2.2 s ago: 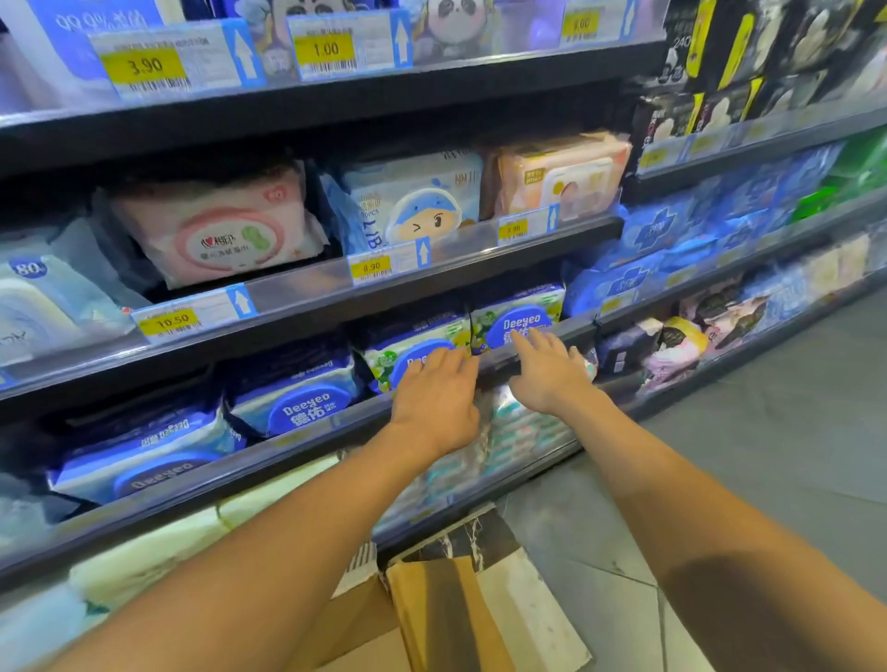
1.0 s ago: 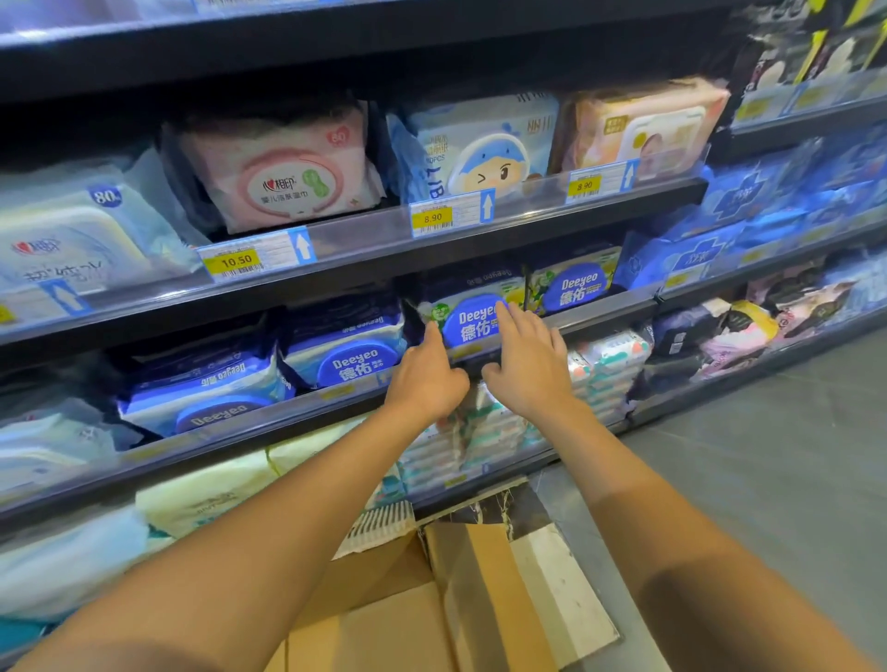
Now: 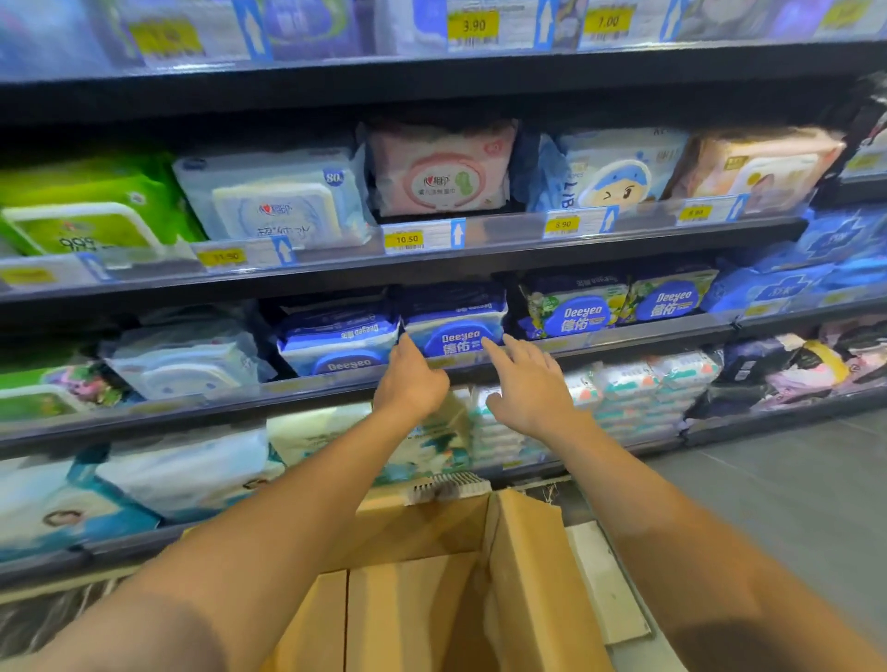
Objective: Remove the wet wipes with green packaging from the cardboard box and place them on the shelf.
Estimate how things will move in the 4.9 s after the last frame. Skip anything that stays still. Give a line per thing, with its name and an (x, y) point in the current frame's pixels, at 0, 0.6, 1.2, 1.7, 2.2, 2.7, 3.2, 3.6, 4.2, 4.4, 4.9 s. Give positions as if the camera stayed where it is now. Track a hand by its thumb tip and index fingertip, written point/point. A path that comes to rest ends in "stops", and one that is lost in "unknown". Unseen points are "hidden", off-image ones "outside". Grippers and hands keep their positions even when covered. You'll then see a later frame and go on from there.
pale blue wipes pack with white lid: (187, 360) (187, 360) (187, 360) (187, 360) (187, 360) (187, 360) (207, 360) (206, 356) (194, 350) (182, 354) (139, 362)
left hand: (435, 376)/(409, 339) (433, 367)/(415, 319) (379, 409)/(393, 356) (297, 425)/(308, 363) (308, 405)/(305, 345) (280, 417)/(290, 356) (127, 420)/(94, 391) (137, 391)/(122, 406) (153, 374)/(137, 393) (151, 394)/(147, 389) outside
right hand: (488, 392)/(488, 336) (467, 362)/(479, 318) (426, 405)/(419, 348) (360, 406)/(353, 348) (363, 390)/(354, 334) (357, 401)/(356, 347) (206, 404)/(248, 365) (198, 381)/(239, 363) (204, 364)/(241, 356) (194, 372)/(233, 357) (61, 402)/(113, 369)

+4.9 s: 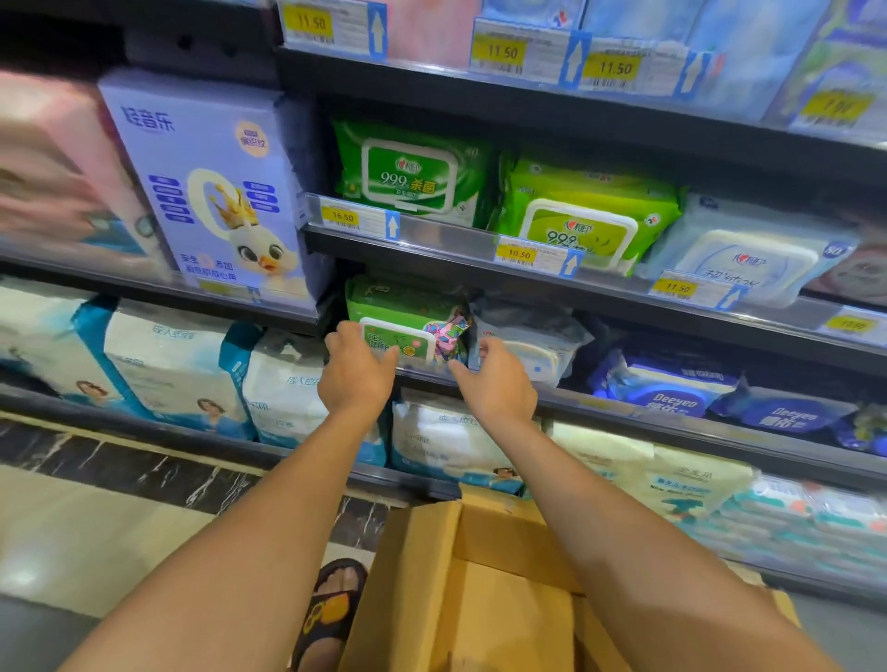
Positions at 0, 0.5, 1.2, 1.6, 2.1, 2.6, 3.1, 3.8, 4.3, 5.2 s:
left hand: (394, 346)/(359, 336) (386, 340)/(361, 332) (385, 364)/(350, 329) (484, 384)/(469, 309) outside outside outside outside outside outside
right hand: (453, 355)/(480, 338) (434, 343)/(455, 355) (446, 360)/(460, 342) (559, 392)/(565, 334) outside outside outside outside outside outside

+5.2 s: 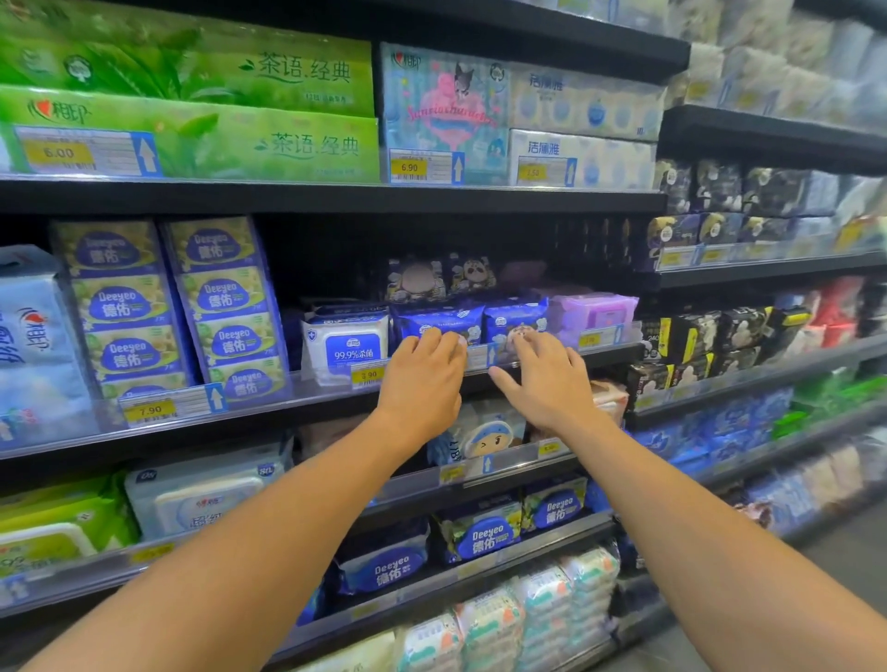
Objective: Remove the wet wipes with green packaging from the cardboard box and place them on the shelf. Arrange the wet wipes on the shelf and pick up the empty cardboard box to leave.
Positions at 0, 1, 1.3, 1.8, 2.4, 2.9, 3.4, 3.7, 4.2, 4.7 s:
left hand: (452, 384)/(454, 335) (570, 372)/(574, 320) (552, 372)/(550, 324) (548, 374)/(551, 322) (446, 406)/(460, 334) outside/(90, 569) outside outside outside outside
right hand: (494, 367)/(513, 338) (588, 352)/(618, 324) (586, 350)/(606, 317) (587, 358)/(604, 320) (529, 413)/(543, 347) (328, 600)/(358, 471) outside outside outside outside

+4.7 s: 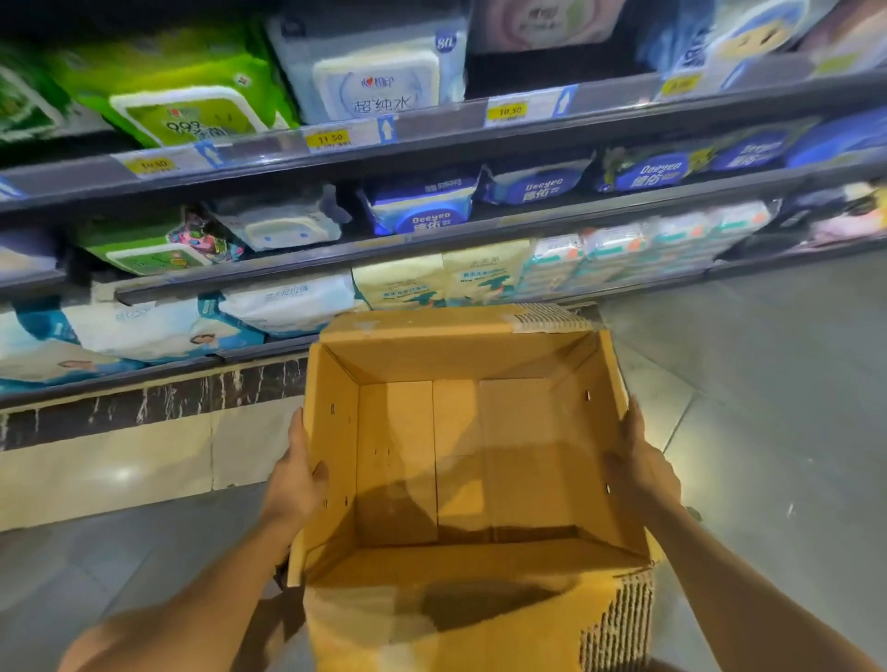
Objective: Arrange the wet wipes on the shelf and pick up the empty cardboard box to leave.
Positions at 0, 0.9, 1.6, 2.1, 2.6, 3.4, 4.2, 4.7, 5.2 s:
open brown cardboard box: (464, 464) outside hidden hidden hidden hidden hidden hidden hidden
left hand: (323, 464)/(296, 407) outside unknown
right hand: (608, 426)/(629, 401) outside unknown

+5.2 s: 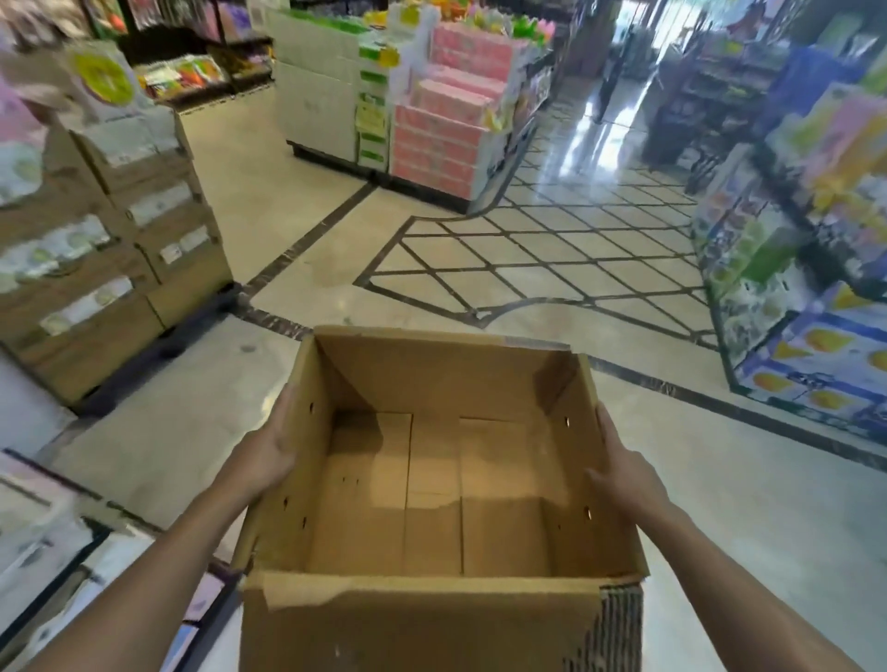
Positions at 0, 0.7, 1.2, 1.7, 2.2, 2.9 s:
open brown cardboard box: (437, 485) (329, 248) (225, 213) (181, 250) (188, 295) (202, 318)
left hand: (295, 445)/(291, 373) (230, 260)/(197, 208) (136, 243)/(88, 202) (108, 290)/(68, 271) (143, 347)/(104, 325) (163, 369)/(126, 352)
right hand: (572, 458)/(595, 400) (404, 222)/(397, 181) (277, 179)/(258, 144) (231, 221)/(206, 196) (228, 271)/(221, 249) (242, 288)/(223, 269)

